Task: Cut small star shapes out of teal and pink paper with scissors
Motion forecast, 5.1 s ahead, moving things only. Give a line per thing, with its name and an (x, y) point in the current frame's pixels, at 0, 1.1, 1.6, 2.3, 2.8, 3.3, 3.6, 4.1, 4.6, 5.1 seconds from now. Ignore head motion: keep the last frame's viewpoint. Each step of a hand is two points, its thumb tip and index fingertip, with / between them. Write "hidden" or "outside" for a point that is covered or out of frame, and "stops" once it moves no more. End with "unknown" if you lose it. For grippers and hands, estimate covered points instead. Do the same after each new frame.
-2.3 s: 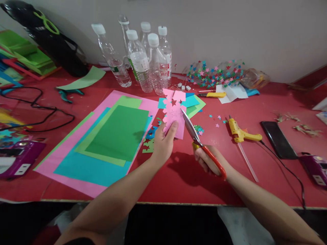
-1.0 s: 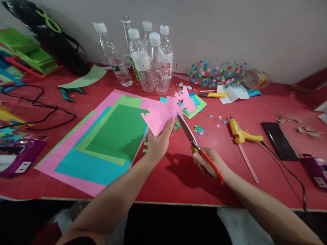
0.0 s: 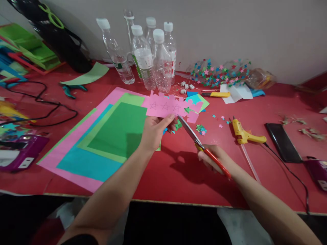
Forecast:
pink paper strip with star cutouts: (171, 107) (175, 110) (175, 110) (174, 107) (175, 107) (175, 109) (176, 109) (152, 94) (182, 113) (175, 112)
scissors with red and yellow handles: (199, 144) (199, 144) (199, 145) (198, 144) (197, 145) (196, 144) (197, 144) (191, 149) (188, 156) (190, 155)
left hand: (174, 115)/(175, 121) (173, 116)/(171, 124) (172, 116)/(169, 123) (174, 116)/(174, 121) (175, 116)/(176, 121) (178, 118)/(178, 121) (177, 117)/(178, 121) (155, 102)/(157, 108) (184, 120)/(182, 123) (176, 121)/(174, 122)
right hand: (194, 155)/(204, 161) (195, 154)/(205, 161) (195, 155)/(206, 161) (196, 152)/(200, 162) (193, 154)/(199, 163) (192, 153)/(198, 163) (192, 153)/(199, 162) (197, 158)/(202, 156) (196, 164)/(195, 157) (273, 143)/(290, 145)

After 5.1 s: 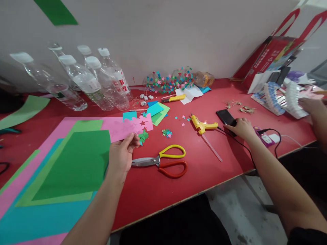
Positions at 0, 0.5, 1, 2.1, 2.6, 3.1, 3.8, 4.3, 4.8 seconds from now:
pink paper strip with star cutouts: (131, 127) (125, 126) (126, 126) (124, 126) (124, 126) (124, 127) (126, 127) (102, 124) (136, 128)
scissors with red and yellow handles: (157, 161) (157, 161) (157, 161) (157, 161) (157, 161) (157, 161) (156, 162) (164, 155) (167, 132)
black smartphone: (228, 121) (229, 121) (229, 112) (206, 113) (222, 111) (222, 115) stops
left hand: (134, 134)/(134, 136) (129, 133)/(130, 136) (130, 133)/(130, 135) (130, 134)/(129, 135) (130, 133)/(129, 134) (130, 133)/(130, 134) (130, 133)/(130, 136) (104, 131)/(103, 131) (138, 136)/(141, 139)
right hand: (225, 125)/(235, 123) (224, 122)/(234, 119) (231, 113)/(228, 113) (207, 126)/(205, 110) (230, 103)/(220, 107) (226, 108)/(225, 113) (175, 163)/(170, 158) (182, 159)/(174, 155) (171, 145)/(173, 146)

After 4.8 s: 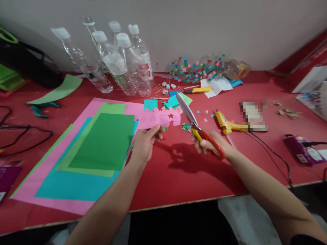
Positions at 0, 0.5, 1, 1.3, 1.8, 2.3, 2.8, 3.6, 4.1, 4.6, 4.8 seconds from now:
pink paper strip with star cutouts: (159, 118) (151, 116) (154, 116) (157, 118) (156, 119) (152, 117) (155, 118) stops
scissors with red and yellow handles: (196, 127) (189, 138) (185, 142) stops
left hand: (160, 126)/(163, 129) (153, 124)/(155, 138) (154, 125)/(154, 140) (156, 126)/(157, 141) (157, 126)/(158, 139) (152, 125)/(153, 138) stops
right hand: (197, 142)/(196, 143) (193, 160)/(202, 153) (189, 157)/(201, 155) (189, 158)/(199, 158) (191, 157)/(199, 160) (194, 154)/(199, 160) (193, 155)/(198, 160) stops

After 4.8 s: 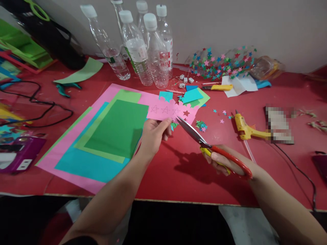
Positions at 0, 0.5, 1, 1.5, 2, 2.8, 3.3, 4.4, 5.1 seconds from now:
pink paper strip with star cutouts: (173, 110) (173, 111) (173, 110) (175, 111) (178, 114) (178, 113) (178, 112) (180, 115) (177, 112)
scissors with red and yellow handles: (204, 144) (205, 143) (205, 143) (204, 143) (202, 143) (201, 144) (199, 146) stops
left hand: (170, 119)/(170, 133) (171, 119)/(170, 134) (170, 118)/(170, 134) (172, 120)/(171, 135) (174, 122)/(169, 137) (175, 121)/(174, 128) (172, 119)/(172, 124) (171, 120)/(170, 126) (172, 120)/(170, 127)
right hand: (209, 154)/(212, 164) (210, 155)/(211, 164) (211, 155)/(212, 164) (210, 154)/(211, 164) (204, 154)/(210, 161) (200, 153)/(210, 161) (198, 156)/(209, 161) (199, 158)/(211, 162) (200, 156)/(205, 166)

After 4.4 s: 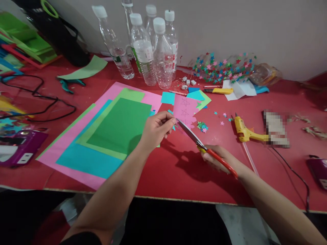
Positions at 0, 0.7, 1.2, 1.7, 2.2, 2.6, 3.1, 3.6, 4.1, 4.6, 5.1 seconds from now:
pink paper strip with star cutouts: (184, 114) (182, 111) (180, 112) (181, 111) (180, 112) (178, 112) (180, 106) (179, 105) (178, 105) (178, 105) (200, 124)
scissors with red and yellow handles: (201, 146) (200, 147) (200, 147) (200, 146) (199, 146) (200, 146) (202, 145) (201, 142) (201, 143) (201, 143) (220, 128)
left hand: (175, 120)/(174, 125) (177, 119)/(174, 126) (171, 116)/(168, 122) (171, 117)/(169, 123) (171, 117)/(168, 124) (170, 116)/(168, 118) (175, 120)/(174, 122) (177, 118)/(175, 124) (181, 120)/(180, 123) (178, 119)/(177, 121) (199, 136)/(198, 143)
right hand: (201, 156)/(211, 161) (203, 154)/(206, 165) (204, 155)/(206, 165) (203, 153)/(204, 164) (201, 155)/(205, 164) (200, 156)/(209, 163) (205, 155)/(205, 162) (202, 152)/(207, 160) (198, 155)/(208, 160) (199, 156)/(208, 159) (208, 137)/(206, 138)

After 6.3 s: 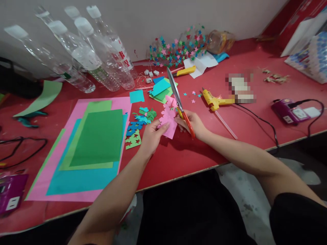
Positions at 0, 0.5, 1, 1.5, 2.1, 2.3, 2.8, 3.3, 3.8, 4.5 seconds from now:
pink paper strip with star cutouts: (170, 117) (169, 128) (173, 138) (171, 139) (169, 138) (170, 139) (169, 139) stops
scissors with red and yellow handles: (181, 109) (194, 99) (182, 116) (169, 117) (171, 113) (172, 118) (176, 112) (176, 115) (174, 119) (171, 125)
small pink paper star: hidden hidden hidden hidden hidden hidden hidden (171, 127) (147, 112) (143, 114)
left hand: (170, 124)/(171, 120) (167, 134)/(167, 130) (168, 131)/(171, 129) (171, 131)/(171, 131) (171, 130)/(168, 130) (170, 129)/(168, 128) (169, 126)/(168, 128) (171, 128)/(170, 129) (145, 116)/(144, 117) (144, 115)/(144, 121)
right hand: (171, 118)/(181, 122) (183, 106)/(190, 112) (173, 125)/(182, 125) (165, 131)/(175, 129) (165, 128)/(173, 127) (170, 127)/(174, 126) (171, 128)/(178, 127) (171, 129)/(178, 128) (170, 136)/(179, 130) (169, 141)/(184, 137)

